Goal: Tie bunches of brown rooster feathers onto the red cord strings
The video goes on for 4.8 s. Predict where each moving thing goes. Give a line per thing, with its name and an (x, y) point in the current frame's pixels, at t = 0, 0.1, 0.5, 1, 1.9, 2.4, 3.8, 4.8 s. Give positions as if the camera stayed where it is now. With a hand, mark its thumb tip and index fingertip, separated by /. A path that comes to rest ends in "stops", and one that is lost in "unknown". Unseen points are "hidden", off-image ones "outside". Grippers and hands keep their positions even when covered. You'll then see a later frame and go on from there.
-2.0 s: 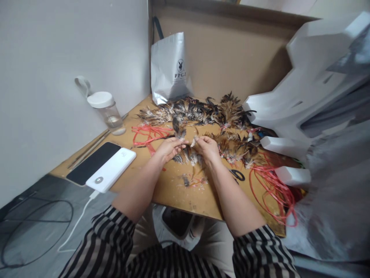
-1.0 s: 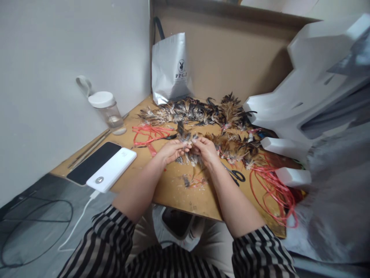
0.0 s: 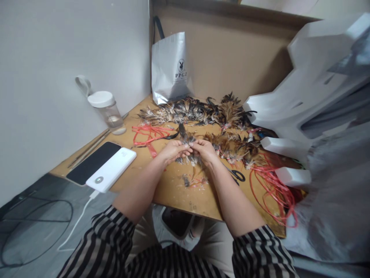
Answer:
small bunch of brown and dark rooster feathers: (186, 137) (185, 137) (185, 137) (186, 137) (189, 137) (179, 129) (179, 131) (185, 135)
thin brown rooster feather: hidden hidden hidden hidden hidden (187, 147) (196, 135) (190, 140)
left hand: (191, 147)/(191, 150) (190, 146)/(191, 149) (190, 145)/(191, 149) (191, 146)/(191, 149) (192, 147)/(190, 152) (185, 138)/(185, 142) (185, 140)/(185, 143) (190, 144)/(189, 148)
right hand: (190, 144)/(194, 147) (190, 143)/(193, 147) (190, 144)/(194, 147) (191, 144)/(194, 145) (191, 143)/(196, 147) (189, 146)/(190, 147) (202, 136)/(203, 139) (193, 140)/(192, 141)

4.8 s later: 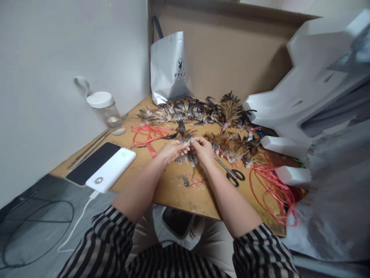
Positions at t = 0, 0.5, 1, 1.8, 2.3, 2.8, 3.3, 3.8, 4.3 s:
small bunch of brown and dark rooster feathers: (184, 134) (177, 129) (181, 134) (184, 135) (181, 131) (186, 132) (188, 135) (192, 138) (194, 137)
left hand: (189, 144)/(188, 148) (183, 138)/(183, 140) (185, 143)/(186, 145) (187, 143)/(185, 148) (185, 140)/(185, 145) (190, 142)/(189, 147) (191, 146)/(191, 152) (190, 149)/(190, 153) (193, 150)/(192, 153)
right hand: (192, 140)/(192, 140) (193, 140)/(193, 140) (193, 144)/(188, 143) (195, 142)/(193, 135) (190, 140)/(190, 141) (190, 141)/(192, 143) (191, 144)/(192, 144) (188, 145)/(190, 149) (191, 144)/(191, 147)

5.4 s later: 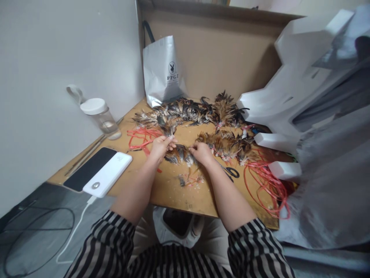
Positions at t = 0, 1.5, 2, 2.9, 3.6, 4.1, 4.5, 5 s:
small bunch of brown and dark rooster feathers: (168, 127) (173, 131) (178, 136) (179, 137) (179, 137) (181, 136) (168, 129) (169, 129)
thin brown rooster feather: (187, 148) (190, 143) (184, 139) hidden hidden hidden hidden hidden
curved dark rooster feather: hidden hidden hidden hidden hidden hidden (186, 148) (188, 139)
left hand: (174, 136)/(174, 139) (179, 141)/(180, 145) (183, 144)/(183, 147) (181, 147)/(181, 148) (185, 146)/(184, 151) (185, 147)/(187, 151) (175, 137)/(175, 139) (177, 139)/(178, 141)
right hand: (191, 149)/(191, 150) (189, 143)/(194, 146) (186, 142)/(188, 146) (186, 143)/(186, 142) (185, 143)/(187, 145) (184, 143)/(186, 146) (190, 146)/(191, 149) (192, 141)/(193, 143)

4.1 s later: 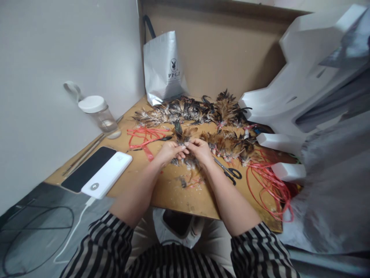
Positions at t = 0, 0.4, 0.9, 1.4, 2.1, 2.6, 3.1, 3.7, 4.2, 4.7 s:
small bunch of brown and dark rooster feathers: (183, 136) (169, 128) (171, 128) (181, 137) (179, 136) (173, 131) (178, 134) (184, 140) (186, 139) (177, 134)
curved dark rooster feather: hidden (187, 148) (190, 139) (192, 136) (194, 134) (188, 135) hidden hidden hidden hidden
left hand: (187, 147)/(188, 151) (176, 137)/(176, 139) (179, 139)/(179, 140) (186, 148)/(188, 149) (184, 146)/(186, 146) (180, 140)/(182, 141) (183, 145)/(186, 145) (187, 149)/(190, 149) (189, 150)/(192, 150) (181, 144)/(183, 143)
right hand: (186, 143)/(188, 146) (191, 146)/(193, 149) (194, 141)/(195, 143) (194, 138)/(195, 141) (190, 142)/(193, 145) (189, 141)/(196, 148) (192, 140)/(191, 144) (194, 136)/(194, 139) (195, 136)/(195, 140) (191, 138)/(188, 138)

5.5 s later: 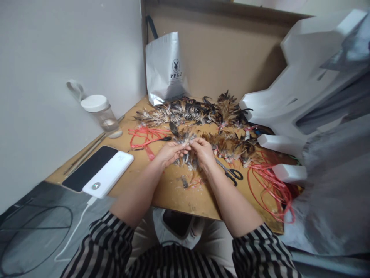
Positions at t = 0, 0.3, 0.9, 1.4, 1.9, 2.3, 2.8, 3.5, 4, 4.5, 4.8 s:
small bunch of brown and dark rooster feathers: (182, 137) (182, 135) (183, 135) (175, 129) (177, 132) (185, 138) (180, 136) (183, 137) stops
thin dark rooster feather: hidden hidden hidden (187, 148) (191, 141) (191, 142) hidden hidden hidden hidden hidden
right hand: (190, 141)/(192, 143) (189, 142)/(190, 144) (192, 140)/(193, 143) (189, 153)/(192, 156) (194, 146)/(193, 148) (193, 145)/(193, 147) (190, 142)/(190, 147) (191, 141)/(193, 145) (188, 142)/(190, 145) stops

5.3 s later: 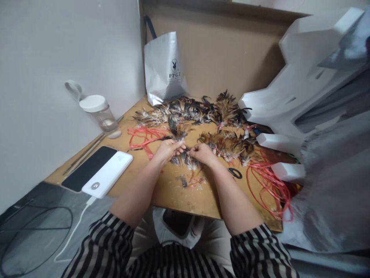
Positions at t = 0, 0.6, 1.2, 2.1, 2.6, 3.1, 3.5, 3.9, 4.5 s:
small bunch of brown and dark rooster feathers: (179, 130) (183, 138) (179, 134) (184, 136) (179, 133) (178, 133) (180, 132) (167, 128) (178, 133)
thin brown rooster feather: (188, 151) (191, 142) hidden hidden hidden hidden hidden hidden hidden
thin brown rooster feather: hidden hidden hidden hidden (188, 152) (187, 145) (188, 144) (187, 139) (191, 140)
left hand: (184, 142)/(185, 147) (188, 149)/(190, 149) (182, 145)/(185, 144) (189, 147)/(188, 152) (185, 144)/(185, 148) (183, 143)/(186, 143) (184, 143)/(186, 143) (175, 136)/(176, 135) (184, 143)/(186, 145)
right hand: (189, 154)/(192, 157) (195, 142)/(194, 144) (190, 141)/(189, 144) (187, 143)/(190, 146) (192, 155)/(188, 152) (193, 147)/(189, 146) (192, 146)/(190, 145) (187, 143)/(186, 144) (192, 141)/(194, 145)

